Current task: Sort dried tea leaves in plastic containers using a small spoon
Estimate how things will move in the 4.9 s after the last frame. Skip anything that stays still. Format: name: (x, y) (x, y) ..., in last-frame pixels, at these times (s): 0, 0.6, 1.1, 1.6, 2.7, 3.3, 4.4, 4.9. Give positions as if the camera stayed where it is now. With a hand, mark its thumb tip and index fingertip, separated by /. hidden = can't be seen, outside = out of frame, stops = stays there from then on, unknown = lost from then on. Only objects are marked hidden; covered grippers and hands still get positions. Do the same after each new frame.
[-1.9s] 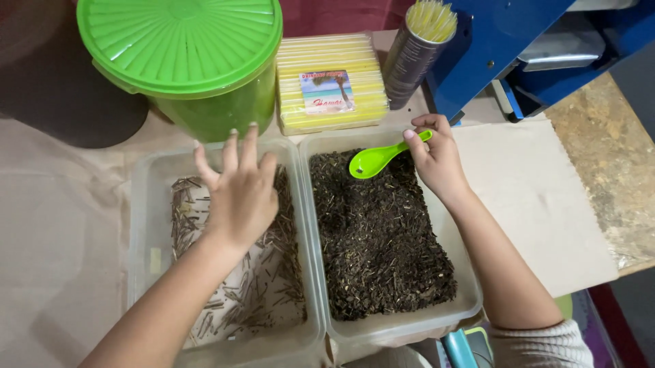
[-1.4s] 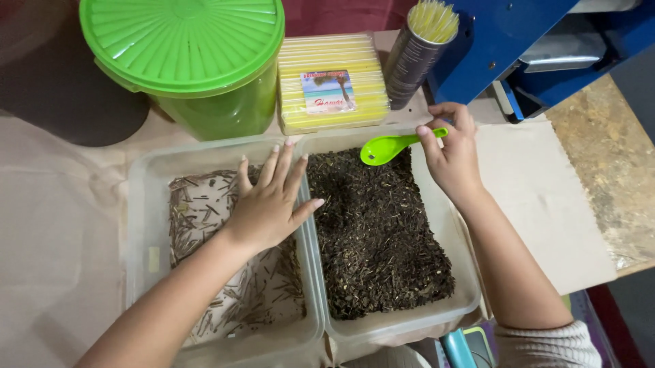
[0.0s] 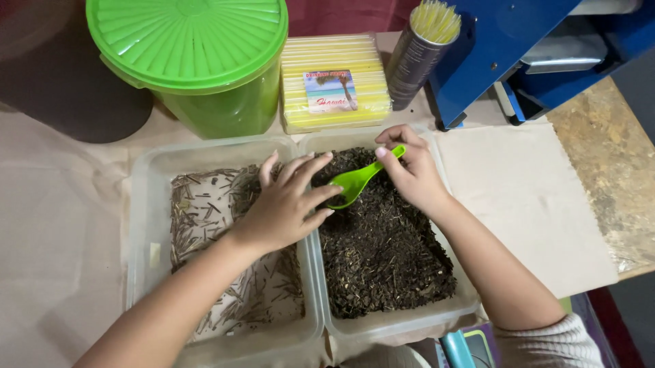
small green plastic spoon: (363, 177) (366, 179) (367, 179) (368, 181) (370, 153) (400, 150) (407, 152) (411, 155)
left hand: (330, 208)/(342, 187) (332, 216)/(334, 198) (330, 217)/(337, 200) (331, 219)/(336, 207) (283, 189)/(281, 182) (320, 206)/(317, 179) stops
right hand: (379, 150)/(383, 162) (384, 151)/(385, 166) (385, 152)/(386, 168) (384, 153)/(385, 168) (366, 161)/(383, 156) (393, 159)/(408, 150) (409, 169)/(414, 162) (416, 151)/(430, 153)

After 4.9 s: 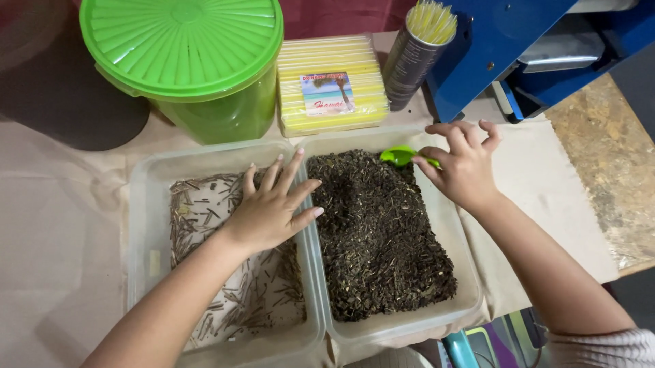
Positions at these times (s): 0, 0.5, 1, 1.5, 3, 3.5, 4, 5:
small green plastic spoon: (408, 156) (400, 167) (362, 194) (358, 200) (357, 195) (355, 196) (361, 174) (370, 154)
left hand: (319, 211)/(315, 186) (321, 209)/(317, 187) (325, 202)/(324, 200) (328, 212)/(323, 214) (325, 213)/(322, 209) (323, 213)/(322, 217) (300, 185)/(296, 188) (323, 207)/(308, 190)
right hand: (414, 152)/(427, 154) (411, 150)/(414, 163) (366, 182)/(370, 185) (360, 189)/(364, 191) (367, 172)/(371, 179) (367, 174)/(370, 180) (376, 176)/(376, 169) (366, 169)/(383, 163)

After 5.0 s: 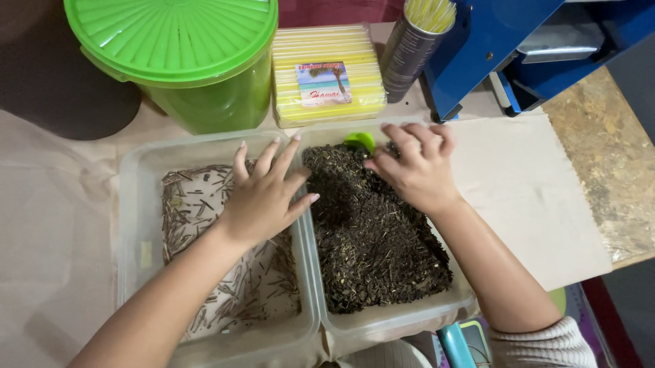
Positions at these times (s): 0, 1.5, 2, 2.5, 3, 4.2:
small green plastic spoon: (366, 143) (382, 163) (384, 153) (413, 159) (388, 164) (350, 185)
left hand: (318, 197)/(303, 180) (313, 193)/(306, 175) (314, 194)/(306, 178) (312, 194)/(309, 165) (313, 194)/(311, 165) (321, 209)/(325, 204)
right hand: (363, 158)/(379, 153) (431, 176)/(407, 161) (378, 178)/(400, 158) (415, 139)/(433, 144) (402, 131)/(401, 146) (358, 148)/(357, 162)

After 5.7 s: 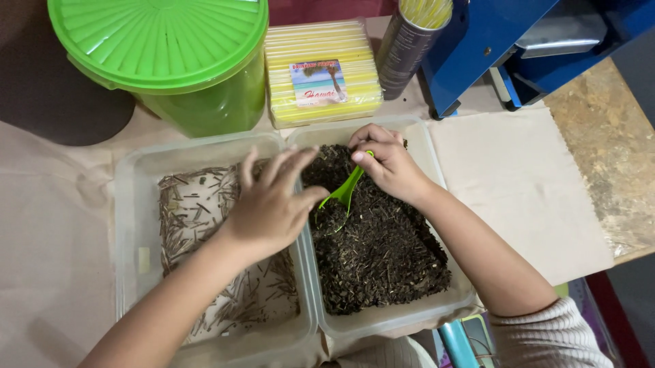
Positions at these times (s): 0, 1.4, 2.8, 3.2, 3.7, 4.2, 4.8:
small green plastic spoon: (346, 189) (343, 194) (354, 157) (361, 172) (355, 177) stops
left hand: (305, 204)/(317, 195) (322, 219)/(317, 223) (305, 195)/(295, 183) (327, 225)/(325, 211) (342, 247)/(334, 228) (340, 244)/(332, 220) (332, 231)/(336, 199)
right hand: (352, 154)/(355, 167) (342, 170)/(353, 181) (362, 177)/(379, 159) (388, 150)/(393, 154) (366, 147)/(376, 154) (363, 153)/(377, 159) (368, 136)/(375, 150)

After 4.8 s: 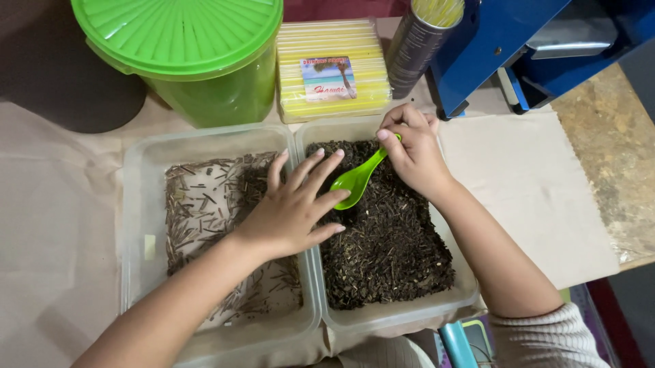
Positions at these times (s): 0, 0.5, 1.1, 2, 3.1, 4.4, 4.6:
small green plastic spoon: (363, 173) (277, 165) (374, 170) (372, 198) (397, 215) (359, 180) (352, 186)
left hand: (339, 226)/(345, 194) (288, 183)/(286, 141) (303, 253)/(291, 197) (338, 311)/(318, 239) (338, 306)/(328, 257) (314, 190)/(313, 166) (312, 188)/(313, 167)
right hand: (379, 132)/(385, 147) (294, 204)/(302, 137) (392, 136)/(408, 155) (383, 200)/(394, 189) (409, 219)/(417, 215) (364, 162)/(382, 175) (357, 164)/(375, 178)

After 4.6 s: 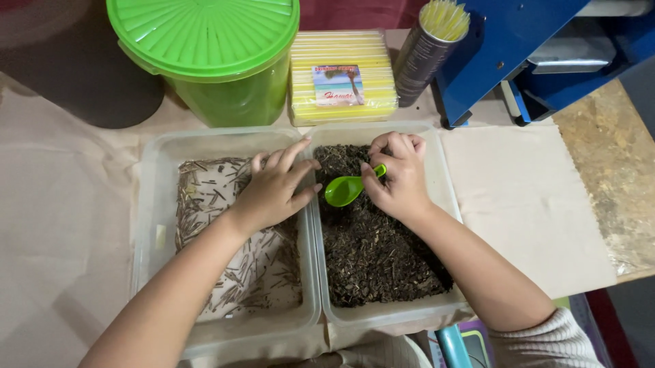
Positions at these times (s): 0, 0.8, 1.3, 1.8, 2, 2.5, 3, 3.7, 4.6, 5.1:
small green plastic spoon: (356, 185) (349, 184) (353, 175) (351, 181) (351, 182) (360, 171) (362, 169) (354, 155) (395, 182) (394, 174)
left hand: (318, 185)/(319, 166) (320, 187)/(320, 166) (318, 188)/(321, 166) (317, 188)/(320, 166) (316, 187)/(319, 166) (319, 185)/(322, 164) (327, 194)/(327, 190) (308, 175)/(301, 156) (328, 202)/(320, 184) (333, 201)/(328, 178)
right hand: (362, 164)/(378, 178) (356, 165)/(369, 177) (361, 157)/(375, 170) (355, 166)/(369, 175) (357, 163)/(370, 175) (375, 145)/(381, 157) (380, 142)/(385, 157) (360, 159)/(370, 152) (401, 177)/(411, 176) (407, 158)/(411, 160)

